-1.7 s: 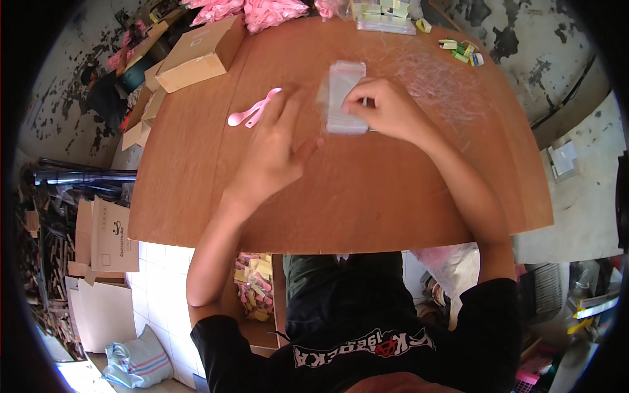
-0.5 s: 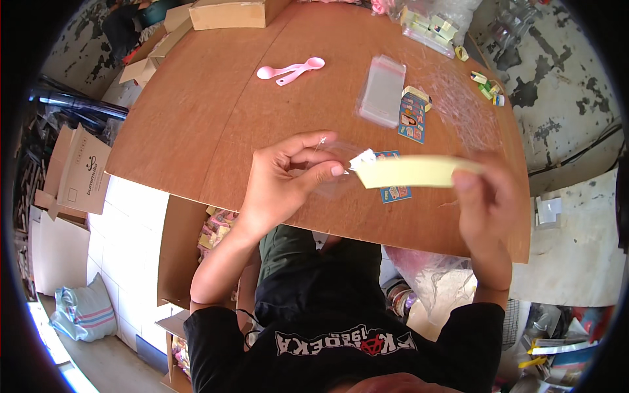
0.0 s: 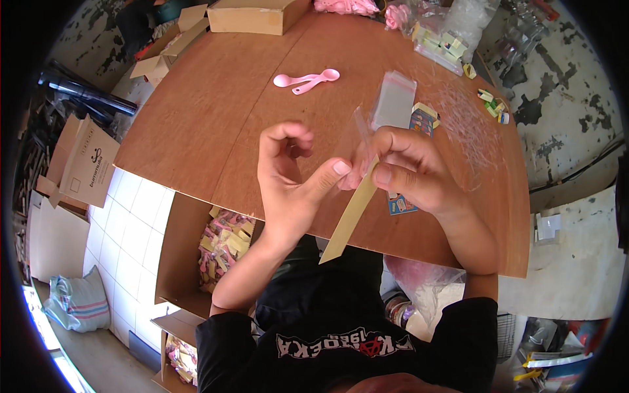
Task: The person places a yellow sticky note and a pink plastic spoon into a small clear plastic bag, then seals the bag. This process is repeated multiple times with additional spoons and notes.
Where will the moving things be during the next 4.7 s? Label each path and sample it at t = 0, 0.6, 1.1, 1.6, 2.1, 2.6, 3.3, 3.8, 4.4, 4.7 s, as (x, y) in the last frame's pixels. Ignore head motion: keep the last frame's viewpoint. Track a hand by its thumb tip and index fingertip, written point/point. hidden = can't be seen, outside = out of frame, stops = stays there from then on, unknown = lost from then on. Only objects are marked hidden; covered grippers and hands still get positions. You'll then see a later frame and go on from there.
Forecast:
clear plastic bag: (362, 152) (348, 193) (347, 189) (347, 191) (331, 185) (301, 177) (334, 187) (355, 210) (353, 204) (357, 202)
yellow card with blue printed front: (352, 211) (396, 137) (385, 143) (348, 194) (326, 195) (297, 207) (330, 215) (353, 224) (354, 218) (355, 223)
pink plastic spoon: (316, 81) (316, 81) (316, 81) (316, 81) (316, 81) (314, 82) (383, 112) (385, 146) (365, 183) (366, 184)
left hand: (342, 162)/(309, 123) (345, 169)/(335, 133) (354, 175)/(341, 129) (354, 175)/(347, 133) (350, 189)/(333, 141) (308, 189)/(297, 155) (345, 197)/(333, 157) (371, 201)/(358, 153) (362, 189)/(336, 129) (367, 205)/(331, 129)
right hand: (372, 177)/(364, 176) (426, 118)/(417, 110) (414, 122)/(414, 115) (371, 168)/(363, 158) (353, 188)/(341, 179) (324, 82)/(312, 73) (389, 109)/(417, 54) (391, 138)/(401, 89) (369, 166)/(366, 153) (377, 164)/(366, 155)

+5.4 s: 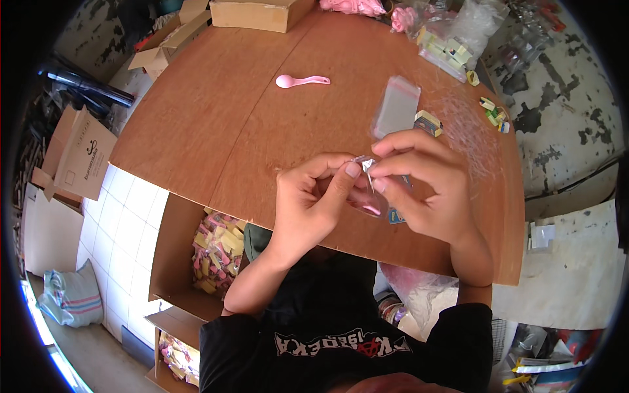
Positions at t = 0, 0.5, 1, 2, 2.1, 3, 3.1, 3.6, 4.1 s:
clear plastic bag: (366, 192) (384, 199) (383, 197) (382, 191) (393, 180) (346, 190) (345, 193) (343, 203) (336, 202)
yellow card with blue printed front: hidden hidden hidden (380, 200) (389, 190) (346, 200) (345, 201) (342, 205) (336, 203)
pink plastic spoon: (368, 207) (381, 206) hidden hidden (406, 168) (361, 170) (359, 172) (357, 176) (352, 174)
left hand: (354, 167)/(367, 164) (375, 177)/(384, 164) (377, 198)/(398, 168) (375, 171)/(371, 128) (376, 177)/(363, 118) (327, 167)/(332, 159) (325, 169)/(330, 158) (315, 177)/(327, 173) (320, 183)/(323, 161)
right hand: (386, 174)/(378, 165) (398, 170)/(396, 153) (417, 168)/(420, 158) (406, 173)/(402, 151) (409, 166)/(408, 149) (371, 170)/(365, 161) (372, 173)/(365, 165) (375, 184)/(366, 181) (356, 205)/(358, 179)

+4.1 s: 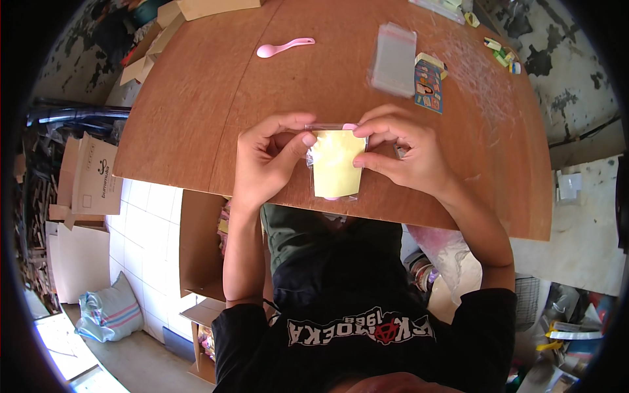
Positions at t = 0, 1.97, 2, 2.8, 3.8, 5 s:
clear plastic bag: hidden (327, 147) (326, 143) (332, 136) (369, 146) (355, 172)
yellow card with blue printed front: hidden (412, 163) (408, 172) (344, 206) (400, 80) (392, 115)
left hand: (315, 144)/(313, 120) (322, 148)/(322, 126) (318, 141)/(320, 124) (300, 125)/(329, 62) (357, 149)/(368, 117) (356, 152)/(363, 113)
right hand: (360, 163)/(356, 133) (408, 218)/(414, 171) (410, 226)/(415, 183) (360, 182)/(350, 184) (435, 71)/(428, 64) (412, 97)/(426, 89)

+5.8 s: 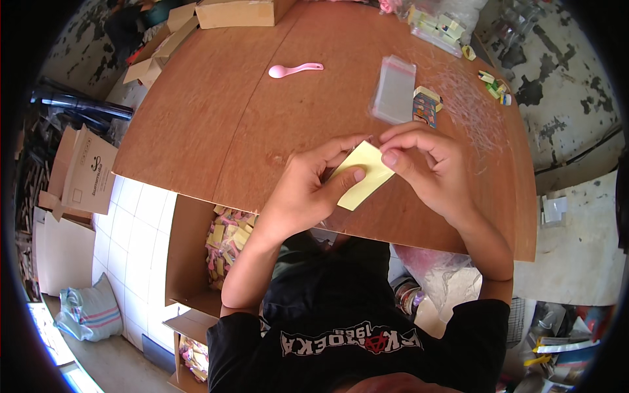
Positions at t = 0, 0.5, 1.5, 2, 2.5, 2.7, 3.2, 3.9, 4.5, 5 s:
clear plastic bag: (352, 187) (352, 163) (276, 157) (313, 161) (341, 167) (348, 174) (356, 176) (384, 181) (383, 202) (382, 183)
yellow card with blue printed front: (360, 175) (355, 165) (276, 189) (310, 189) (327, 200) (331, 205) (337, 206) (377, 206) (377, 226) (375, 218)
pink plastic spoon: (294, 69) (294, 69) (295, 68) (381, 112) (397, 147) (412, 114) (367, 159) (367, 175) (366, 184) (365, 192)
left hand: (360, 173)/(363, 139) (354, 157)/(356, 130) (289, 170)/(267, 129) (325, 174)/(308, 128) (345, 193)/(340, 133) (350, 197)/(346, 137) (365, 198)/(357, 134) (367, 147)/(372, 133) (381, 182)/(390, 157) (363, 161)/(366, 141)
right hand: (385, 155)/(386, 148) (372, 159)/(360, 147) (313, 71)/(309, 61) (422, 80)/(404, 76) (426, 110)/(407, 110) (451, 92)/(434, 90) (384, 140)/(388, 129) (404, 145)/(399, 134) (408, 162)/(416, 155) (514, 102)/(508, 101)

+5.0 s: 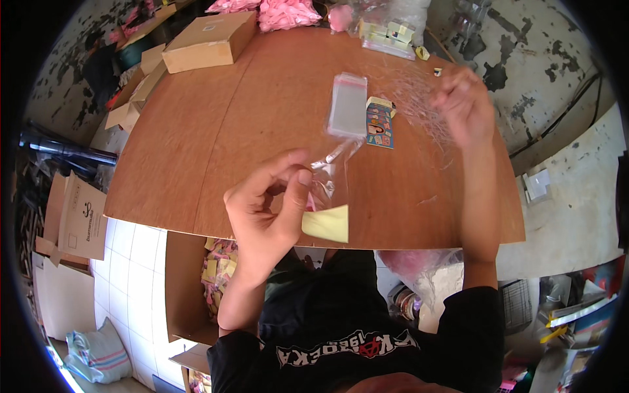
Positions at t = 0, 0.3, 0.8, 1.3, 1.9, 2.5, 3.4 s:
clear plastic bag: (326, 192) (329, 170) (343, 152) (332, 174) (332, 184) (331, 192) (308, 233)
yellow card with blue printed front: (325, 223) (325, 195) (346, 164) (327, 193) (332, 196) (330, 201) (305, 243)
pink plastic spoon: (312, 201) (319, 184) (332, 156) (317, 167) (319, 170) (316, 177) (291, 223)
left hand: (305, 175)/(306, 157) (311, 155)/(304, 137) (316, 163)/(280, 114) (322, 165)/(324, 153) (312, 163)/(319, 152) (302, 172)/(313, 164) (288, 234)/(287, 218)
right hand: (454, 88)/(447, 89) (433, 101)/(441, 85) (351, 133)/(346, 128) (353, 162)/(345, 153) (350, 157)/(345, 150) (356, 168)/(347, 168) (347, 192)/(343, 173)

